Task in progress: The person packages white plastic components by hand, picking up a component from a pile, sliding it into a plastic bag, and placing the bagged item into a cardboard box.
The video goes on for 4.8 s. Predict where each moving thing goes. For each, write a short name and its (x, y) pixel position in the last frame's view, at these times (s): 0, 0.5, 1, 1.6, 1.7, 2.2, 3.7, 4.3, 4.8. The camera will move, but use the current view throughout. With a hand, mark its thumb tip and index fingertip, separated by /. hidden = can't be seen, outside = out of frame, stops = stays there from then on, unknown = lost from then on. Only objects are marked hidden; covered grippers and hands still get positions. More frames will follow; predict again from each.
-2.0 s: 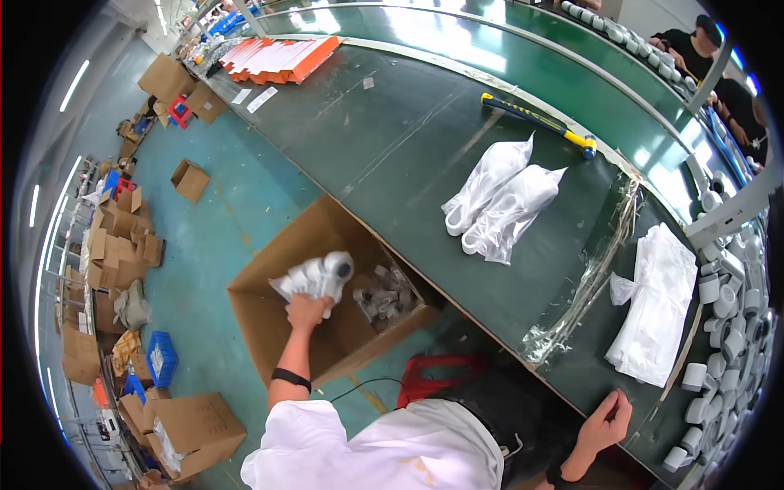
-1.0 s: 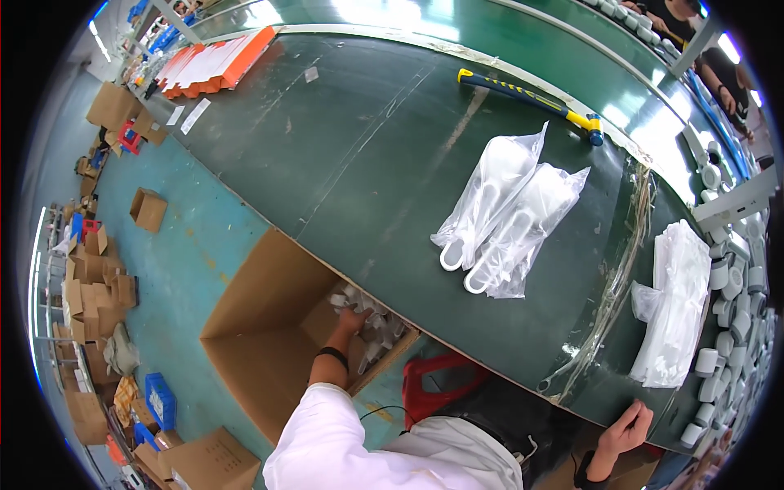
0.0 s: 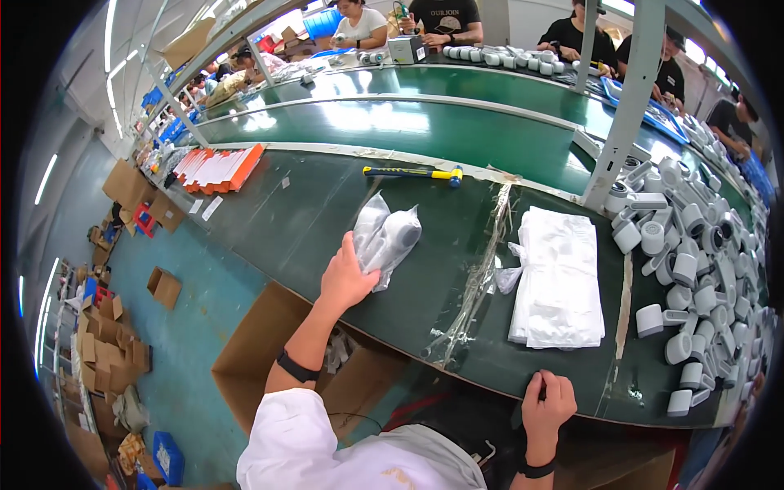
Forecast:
bunch of bagged white handheld fans: (385, 238) (331, 249) (275, 341) (341, 360) (330, 360) hidden hidden hidden hidden
white handheld fan: (685, 401) (685, 401) (685, 401) (685, 401) (685, 401) (685, 401) (679, 405) (619, 343) (619, 349)
left hand: (378, 274)/(350, 232) (326, 283)/(305, 257) (286, 354)/(270, 352) (350, 373)/(332, 372) (344, 369)/(326, 366) (290, 311)/(292, 308) (427, 293)/(428, 284) (549, 322)/(547, 314) (552, 315)/(549, 306)
right hand: (540, 376)/(543, 374) (544, 374)/(546, 372) (555, 373)/(557, 372) (573, 383)/(575, 383) (571, 381)/(572, 382) (548, 374)/(546, 375) (663, 418)/(678, 405) (599, 363)/(610, 351) (600, 369)/(614, 353)

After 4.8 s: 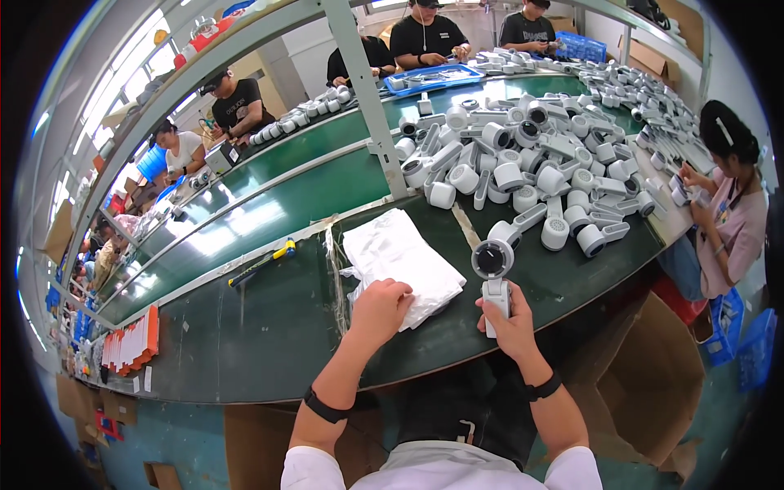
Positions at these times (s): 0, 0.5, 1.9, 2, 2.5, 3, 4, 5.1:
white handheld fan: (494, 277) (486, 302) (472, 355) (467, 349) (453, 329) (463, 287) (265, 311) (250, 336)
white handheld fan: (512, 230) (512, 230) (512, 230) (512, 230) (512, 230) (512, 230) (512, 230) (487, 298)
translucent plastic bag: hidden (399, 274) (428, 285) (422, 282) (418, 284) (465, 297) (270, 319) (250, 336)
left hand: (411, 297)/(405, 292) (412, 293)/(408, 288) (450, 311)/(454, 308) (444, 313)/(446, 308) (432, 315)/(435, 309) (476, 362)/(483, 356) (272, 337)/(265, 331) (417, 304)/(413, 301)
right hand: (485, 304)/(490, 283) (484, 329)/(486, 305) (497, 376)/(508, 310) (490, 373)/(493, 311) (466, 357)/(464, 314) (469, 313)/(499, 278) (495, 262)/(495, 244) (484, 316)/(489, 296)

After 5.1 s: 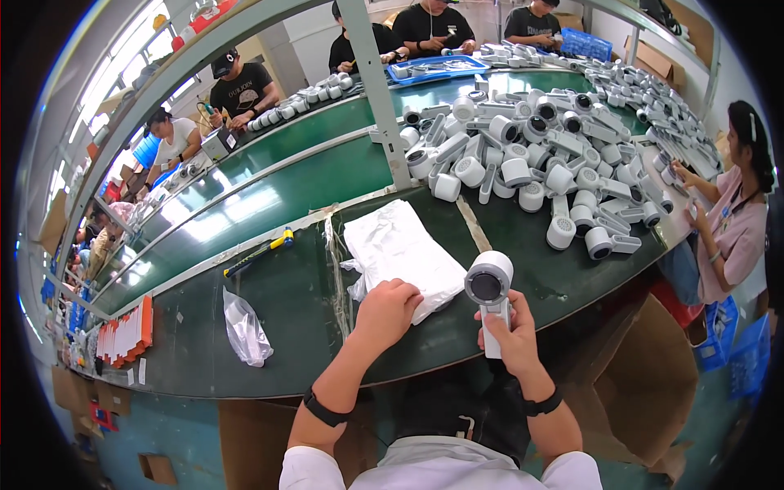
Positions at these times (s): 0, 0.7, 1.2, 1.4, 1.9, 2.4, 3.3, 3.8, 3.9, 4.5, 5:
white handheld fan: (491, 295) (468, 287) (476, 314) (460, 334) (449, 333) (445, 317) (436, 289) (386, 275) (379, 273) (222, 325) (228, 331)
translucent plastic bag: hidden (398, 263) (401, 262) (407, 262) (409, 265) (412, 270) (438, 290) (396, 282) (391, 283) (227, 329) (228, 331)
left hand: (419, 300)/(415, 296) (410, 288)/(411, 281) (413, 283)/(416, 279) (421, 287)/(425, 282) (414, 294)/(420, 291) (418, 301)/(425, 296) (431, 313)/(430, 288) (382, 293)/(407, 286) (370, 293)/(390, 282) (235, 349)/(232, 348) (235, 343)/(227, 350)
right hand: (488, 315)/(493, 294) (453, 315)/(462, 306) (475, 341)/(471, 321) (468, 363)/(461, 328) (462, 352)/(479, 289) (456, 337)/(457, 300) (448, 302)/(441, 286) (448, 325)/(447, 316) (441, 341)/(439, 333) (463, 331)/(462, 329) (466, 329)/(466, 329)

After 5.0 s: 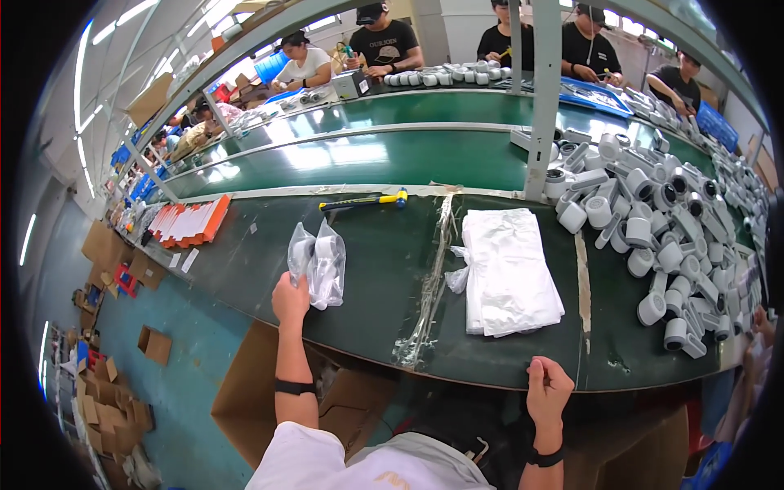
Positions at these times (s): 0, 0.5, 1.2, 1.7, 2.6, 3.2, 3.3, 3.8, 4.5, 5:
white handheld fan: (681, 337) (681, 337) (671, 347) (605, 350) (535, 364) (521, 354) (529, 350) (567, 323) (524, 322) (379, 265)
translucent plastic bag: hidden hidden hidden (516, 267) (517, 282) (517, 297) (522, 307) (563, 324) (525, 328) (388, 277)
left hand: (304, 274)/(292, 276) (381, 309)/(380, 294) (412, 316)/(411, 310) (514, 320)/(514, 309) (514, 300)/(517, 297) (507, 317)/(513, 315) (517, 327)/(523, 323) (536, 398)/(546, 391) (521, 350)/(528, 329) (379, 293)/(381, 280)
right hand: (537, 360)/(535, 359) (578, 361)/(582, 354) (677, 363)/(685, 350) (593, 369)/(605, 352) (532, 391)/(556, 350) (523, 378)/(537, 333) (532, 367)/(548, 330) (558, 345)/(587, 323) (525, 352)/(543, 334) (513, 367)/(515, 361)

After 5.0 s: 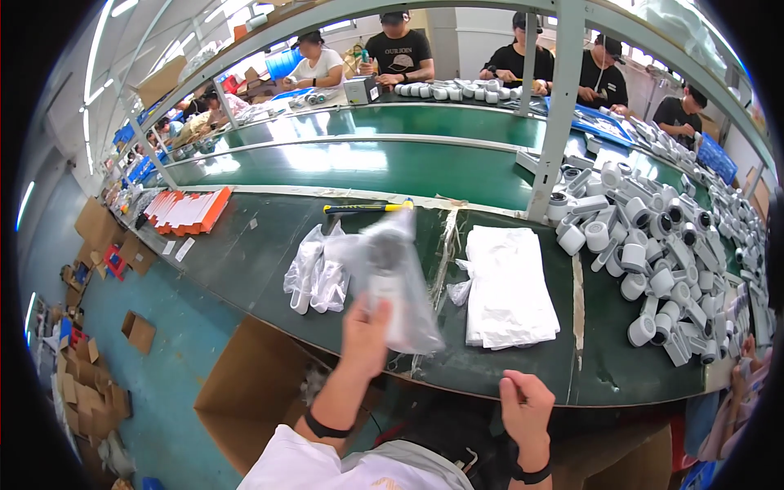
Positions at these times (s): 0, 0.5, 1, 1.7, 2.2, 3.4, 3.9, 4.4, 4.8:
white handheld fan: (385, 272) (263, 269) (292, 264) (295, 256) stops
white handheld fan: (668, 333) (668, 333) (668, 333) (668, 333) (663, 341) (580, 374) (530, 374) (522, 371) (517, 359)
translucent plastic bag: (392, 284) (266, 269) (292, 264) (294, 255) stops
left hand: (383, 299)/(385, 287) (268, 281)/(259, 281) (285, 274)/(274, 270) (403, 330)/(402, 319) (401, 323)/(401, 319) (509, 323)/(507, 319) (517, 312)/(516, 306) (521, 315)/(522, 308) (520, 310)/(516, 302)
right hand: (508, 380)/(511, 374) (532, 367)/(533, 364) (532, 369)/(533, 366) (638, 362)/(648, 351) (666, 364)/(677, 344) (563, 395)/(570, 382) (525, 400)/(540, 374) (520, 400)/(543, 367) (524, 386)/(556, 345)

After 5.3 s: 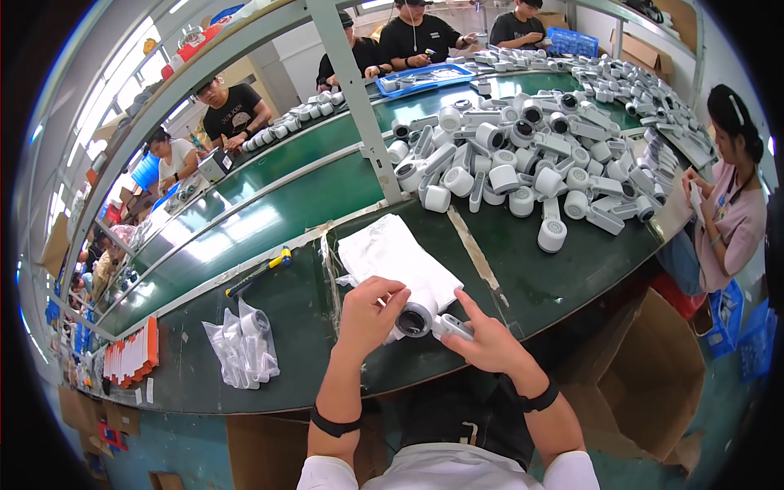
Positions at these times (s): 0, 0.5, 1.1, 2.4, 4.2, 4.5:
white handheld fan: (429, 322) (428, 300) (460, 282) (452, 281) (283, 312) (275, 333)
translucent plastic bag: (402, 282) (413, 285) (450, 268) (442, 276) (291, 318) (275, 336)
left hand: (405, 294)/(404, 288) (443, 322)/(440, 315) (459, 340)/(453, 331) (423, 317)/(421, 307) (300, 343)/(285, 335) (282, 355)/(263, 354)
right hand: (448, 341)/(460, 290) (442, 325)/(462, 286) (472, 298)/(473, 279) (464, 295)/(464, 290) (461, 338)/(462, 329) (469, 330)/(469, 325)

